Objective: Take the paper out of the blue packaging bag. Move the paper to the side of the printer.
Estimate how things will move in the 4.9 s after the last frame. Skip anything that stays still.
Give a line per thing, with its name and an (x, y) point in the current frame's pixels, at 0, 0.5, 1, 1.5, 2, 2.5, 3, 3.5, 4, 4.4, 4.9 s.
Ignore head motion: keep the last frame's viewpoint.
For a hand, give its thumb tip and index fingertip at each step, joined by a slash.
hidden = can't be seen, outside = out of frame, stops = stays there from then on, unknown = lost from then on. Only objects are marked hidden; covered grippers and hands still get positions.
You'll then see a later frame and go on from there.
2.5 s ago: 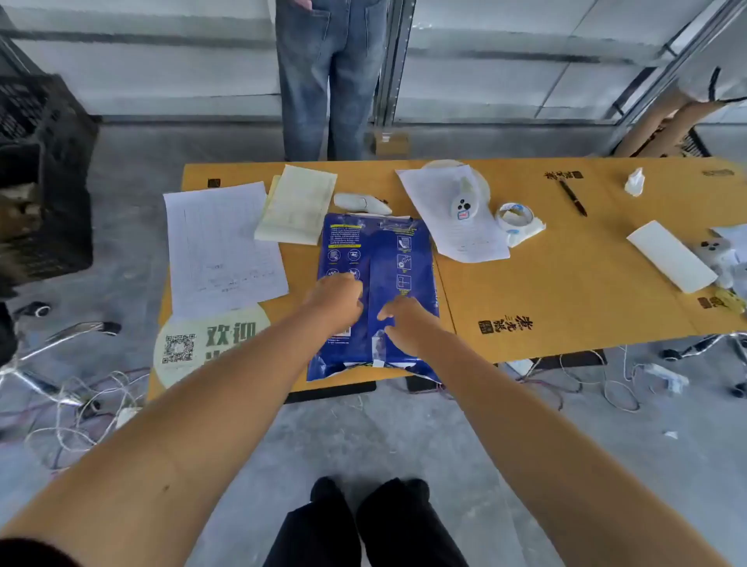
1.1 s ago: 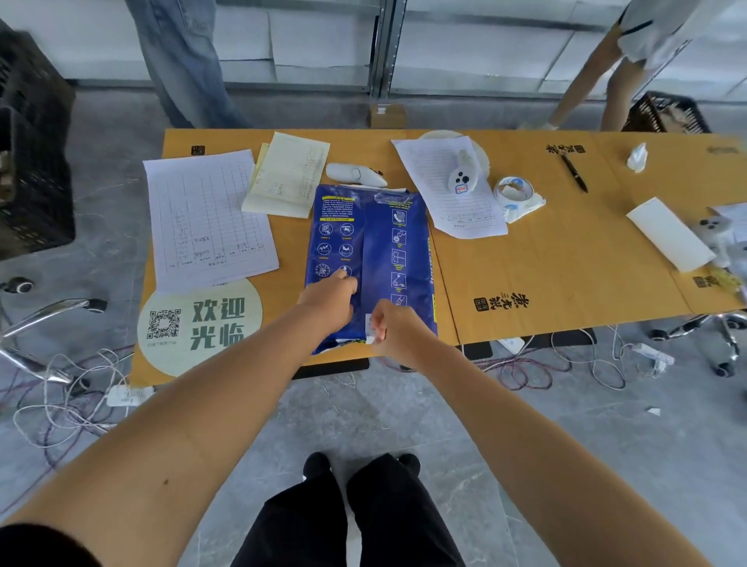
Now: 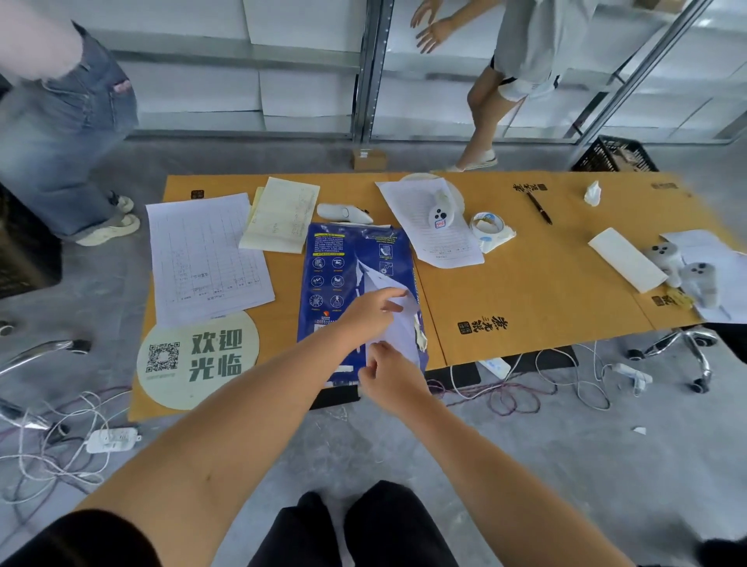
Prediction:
stack of white printer paper: hidden (372, 318) (372, 318) (372, 318) (368, 321) (369, 323) (368, 335) (371, 344) (369, 355) (392, 344) (674, 312)
left hand: (379, 313)/(404, 292) (377, 350)/(363, 347) (317, 340)/(336, 331) (302, 355)/(297, 352) (310, 351)/(301, 356) (320, 350)/(308, 355) (319, 353)/(308, 344) (320, 357)/(323, 353) (319, 354)/(325, 358) (321, 317)/(327, 333) (476, 229)/(484, 240)
right hand: (372, 364)/(375, 368) (411, 341)/(405, 328) (401, 344)/(399, 326) (420, 347)/(418, 349) (416, 349)/(429, 342) (416, 354)/(424, 349) (409, 357)/(419, 356) (412, 358)/(408, 358) (416, 353)/(414, 362) (444, 332)/(433, 331) (689, 260)/(648, 257)

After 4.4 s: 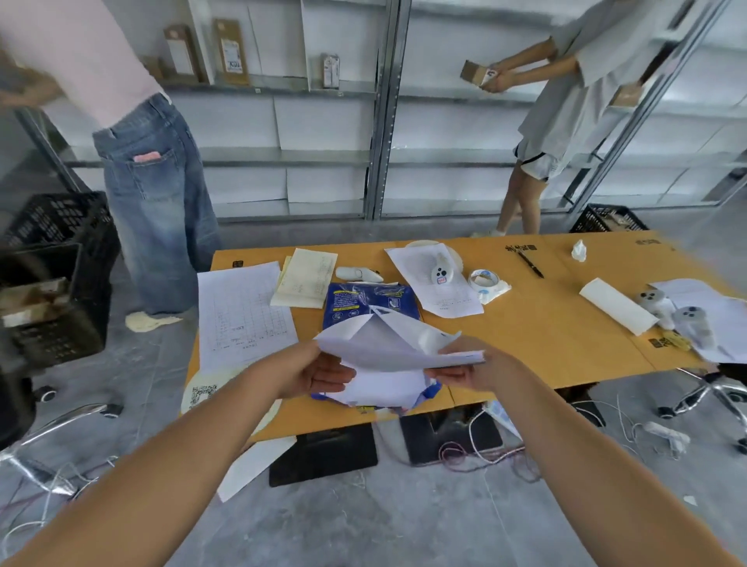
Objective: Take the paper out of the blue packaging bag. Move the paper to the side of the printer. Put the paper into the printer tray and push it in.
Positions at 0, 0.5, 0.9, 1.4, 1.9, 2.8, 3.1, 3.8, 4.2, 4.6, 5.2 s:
stack of white printer paper: (394, 347) (550, 294) outside outside hidden hidden hidden hidden hidden hidden hidden
left hand: (341, 347)/(346, 361) (451, 265)/(457, 271) outside/(710, 296) outside unknown
right hand: (444, 360)/(435, 360) (607, 279)/(584, 281) outside outside unknown

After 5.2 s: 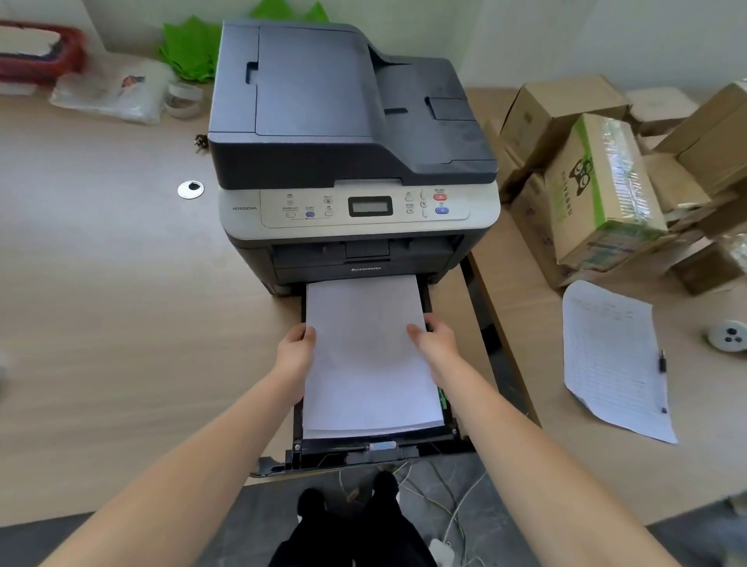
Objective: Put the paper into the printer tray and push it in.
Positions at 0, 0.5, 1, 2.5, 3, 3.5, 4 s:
left hand: (311, 328)/(308, 325) (319, 333)/(318, 325) (334, 347)/(308, 313) (301, 386)/(299, 383) (308, 385)/(294, 380) (302, 381)/(307, 374) (305, 384)/(309, 375)
right hand: (409, 327)/(417, 317) (411, 335)/(415, 312) (399, 352)/(419, 301) (448, 370)/(445, 366) (441, 375)/(438, 365) (437, 384)/(439, 368) (432, 375)/(434, 382)

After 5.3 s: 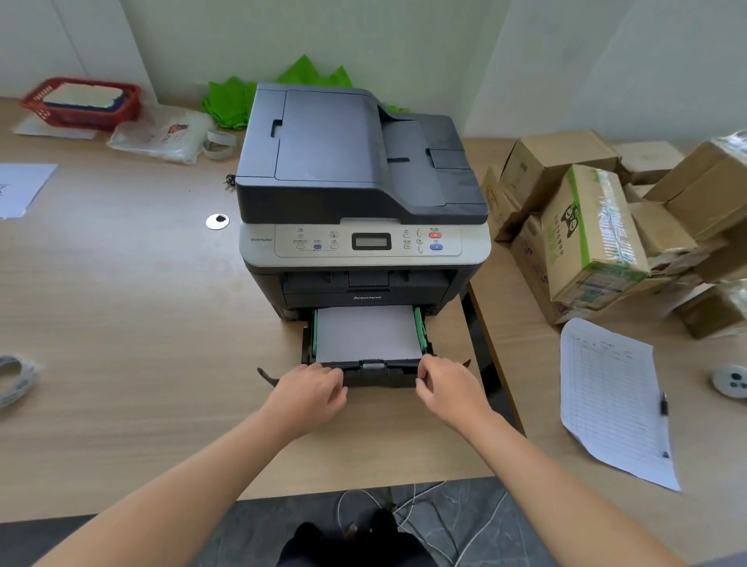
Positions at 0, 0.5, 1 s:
black printer paper tray: (368, 348) (367, 334) (367, 315)
left hand: (339, 388)/(329, 393) (327, 397)/(333, 379) (339, 343)/(336, 317)
right hand: (419, 377)/(421, 374) (423, 357)/(418, 351) (418, 337)/(412, 315)

